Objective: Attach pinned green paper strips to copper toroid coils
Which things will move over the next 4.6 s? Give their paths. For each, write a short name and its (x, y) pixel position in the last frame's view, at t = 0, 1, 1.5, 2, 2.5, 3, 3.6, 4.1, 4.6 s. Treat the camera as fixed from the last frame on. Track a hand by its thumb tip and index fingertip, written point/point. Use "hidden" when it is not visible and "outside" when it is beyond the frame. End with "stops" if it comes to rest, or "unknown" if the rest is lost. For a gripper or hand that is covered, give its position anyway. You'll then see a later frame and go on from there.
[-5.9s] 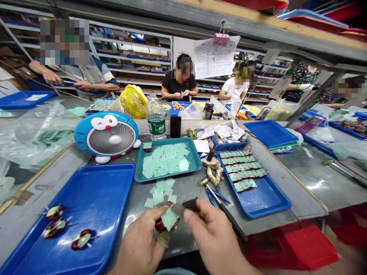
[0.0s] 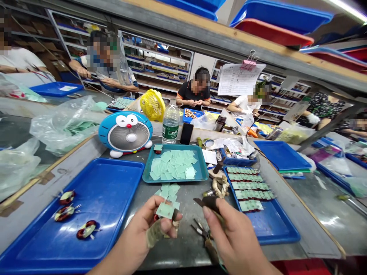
copper toroid coil with green square: (165, 213) (190, 214) (191, 217) (184, 207) (178, 206) (171, 203) (164, 211) (165, 227) (174, 223)
knife with cloth-wrapped handle: (206, 208) (215, 217) (220, 221) (225, 216) (221, 194) (222, 213) stops
brown-handled pliers: (206, 238) (206, 238) (206, 238) (206, 238) (206, 238) (212, 227) (194, 227) (174, 237) (181, 233)
left hand: (170, 219)/(171, 213) (194, 223)/(195, 207) (191, 228)/(198, 219) (190, 213)/(184, 207) (185, 211)/(180, 206) (177, 208)/(176, 198) (165, 214)/(168, 209) (173, 236)/(178, 224) (176, 232)/(179, 235)
right hand: (207, 212)/(212, 225) (212, 220)/(214, 230) (223, 212)/(221, 222) (220, 212)/(217, 216) (220, 203)/(220, 198) (208, 235)/(210, 230) (192, 246)/(194, 222) (180, 253)/(181, 227) (181, 253)/(181, 239)

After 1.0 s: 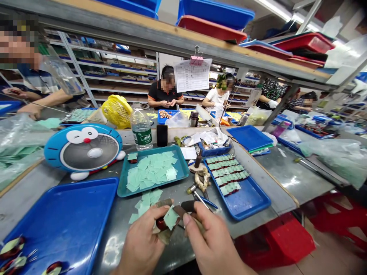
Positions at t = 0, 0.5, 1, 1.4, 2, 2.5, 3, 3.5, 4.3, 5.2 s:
copper toroid coil with green square: (167, 219) (169, 222) (157, 215) (151, 215) (145, 215) (137, 226) (141, 242) (150, 235) (142, 237) (130, 248)
knife with cloth-wrapped handle: (187, 215) (189, 219) (203, 208) (200, 188) (202, 204) stops
brown-handled pliers: (187, 233) (187, 233) (187, 233) (187, 233) (190, 224) (162, 233) (136, 254) (143, 246) (128, 253) outside
left hand: (172, 226)/(170, 211) (171, 232)/(176, 221) (161, 219)/(160, 214) (156, 219)/(156, 214) (150, 218)/(152, 207) (137, 229)/(144, 221) (150, 248)/(156, 233) (150, 243)/(157, 245) (144, 238)/(146, 250) (131, 245)/(135, 260)
right hand: (186, 218)/(189, 227) (192, 208)/(195, 217) (200, 206)/(199, 210) (201, 197)/(202, 192) (195, 231)/(197, 225) (175, 249)/(178, 223) (162, 262)/(163, 235) (163, 262)/(164, 247) (150, 274)/(149, 256) outside

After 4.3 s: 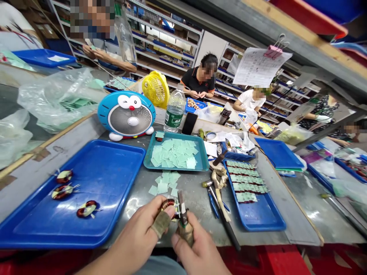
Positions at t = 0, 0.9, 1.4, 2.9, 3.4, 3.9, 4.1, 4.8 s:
copper toroid coil with green square: (170, 208) (161, 213) (156, 204) (155, 180) (171, 194) (175, 192) (177, 190) (189, 209)
brown-handled pliers: (183, 219) (162, 227) (162, 219) (197, 206) (203, 206) (200, 207) (201, 208) (211, 219)
left hand: (174, 210)/(171, 220) (164, 211)/(162, 225) (161, 205)/(157, 218) (152, 178)/(158, 172) (164, 197)/(165, 190) (171, 194)/(175, 182) (173, 193)/(176, 183) (191, 223)/(190, 201)
right hand: (173, 242)/(172, 226) (167, 254)/(160, 237) (170, 234)/(166, 220) (193, 213)/(195, 204) (219, 194)/(220, 193) (203, 207)/(204, 202) (198, 224)/(198, 209) (207, 232)/(204, 212)

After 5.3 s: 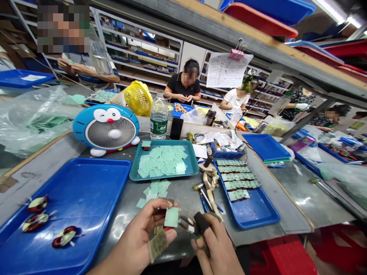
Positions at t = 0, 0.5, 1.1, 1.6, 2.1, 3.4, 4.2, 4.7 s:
copper toroid coil with green square: (170, 219) (173, 221) (166, 206) (160, 211) (153, 210) (146, 213) (151, 211) (152, 211)
brown-handled pliers: (197, 231) (198, 235) (196, 211) (193, 211) stops
blue-handled wire cutters: (206, 202) (206, 202) (206, 202) (209, 198) (212, 193) (167, 223) (170, 221) (186, 204)
left hand: (171, 229)/(169, 209) (175, 232)/(174, 212) (170, 212)/(165, 197) (164, 217)/(158, 202) (150, 211)/(153, 200) (136, 214)/(149, 198) (147, 216)/(153, 199) (149, 212)/(154, 202)
right hand: (201, 240)/(195, 220) (202, 244)/(195, 219) (198, 214)/(201, 209) (205, 193)/(205, 192) (211, 189)/(210, 187) (169, 223)/(164, 212) (174, 220)/(172, 218) (182, 204)/(183, 209)

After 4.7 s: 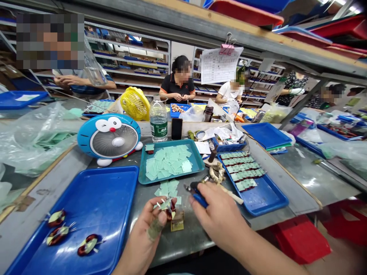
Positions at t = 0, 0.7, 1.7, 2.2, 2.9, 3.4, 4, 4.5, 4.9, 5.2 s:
copper toroid coil with green square: (167, 208) (168, 206) (169, 209) (168, 210) (180, 199) (183, 201) (178, 199) (172, 204) (164, 221) (167, 218)
blue-handled wire cutters: (199, 197) (187, 214) (184, 212) (184, 215) (200, 199) (201, 205) (197, 209) (188, 216) (183, 229) (185, 223)
left hand: (166, 209)/(168, 199) (168, 211)/(167, 196) (170, 216)/(163, 199) (170, 220)/(160, 202) (174, 210)/(171, 198) (179, 208)/(178, 194) (176, 204)/(174, 190) (163, 209)/(166, 200) (157, 220)/(170, 202) (159, 216)/(171, 202)
right hand: (195, 198)/(197, 202) (188, 218)/(186, 218) (191, 213)/(188, 207) (186, 215)/(187, 216) (187, 203)/(187, 195) (189, 205)/(188, 199) (200, 212)/(194, 207) (191, 219)/(187, 215) (188, 231)/(184, 227) (191, 221)/(189, 220)

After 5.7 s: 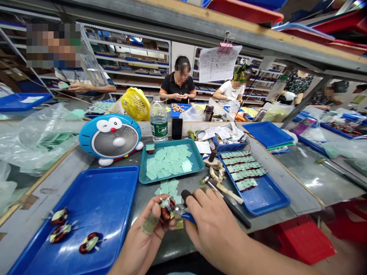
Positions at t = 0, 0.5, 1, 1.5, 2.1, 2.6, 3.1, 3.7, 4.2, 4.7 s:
copper toroid coil with green square: (167, 209) (172, 213) (175, 220) (171, 210) (179, 212) (191, 190) (180, 230) (178, 216) stops
blue-handled wire cutters: (186, 215) (186, 213) (187, 217) (215, 186) (220, 186) stops
left hand: (158, 204)/(170, 198) (164, 206)/(175, 199) (169, 212)/(180, 210) (161, 203)/(173, 195) (168, 203)/(178, 195) (161, 201)/(167, 189) (177, 233)/(185, 222) (183, 224)/(181, 206) (180, 227)/(180, 207) (180, 222)/(181, 211)
right hand: (190, 214)/(187, 209) (188, 212)/(189, 210) (193, 218)/(193, 217) (212, 185)/(215, 190) (178, 227)/(177, 204) (195, 205)/(196, 192) (183, 238)/(181, 230) (196, 222)/(195, 216) (188, 220)/(186, 210) (178, 212)/(183, 216)

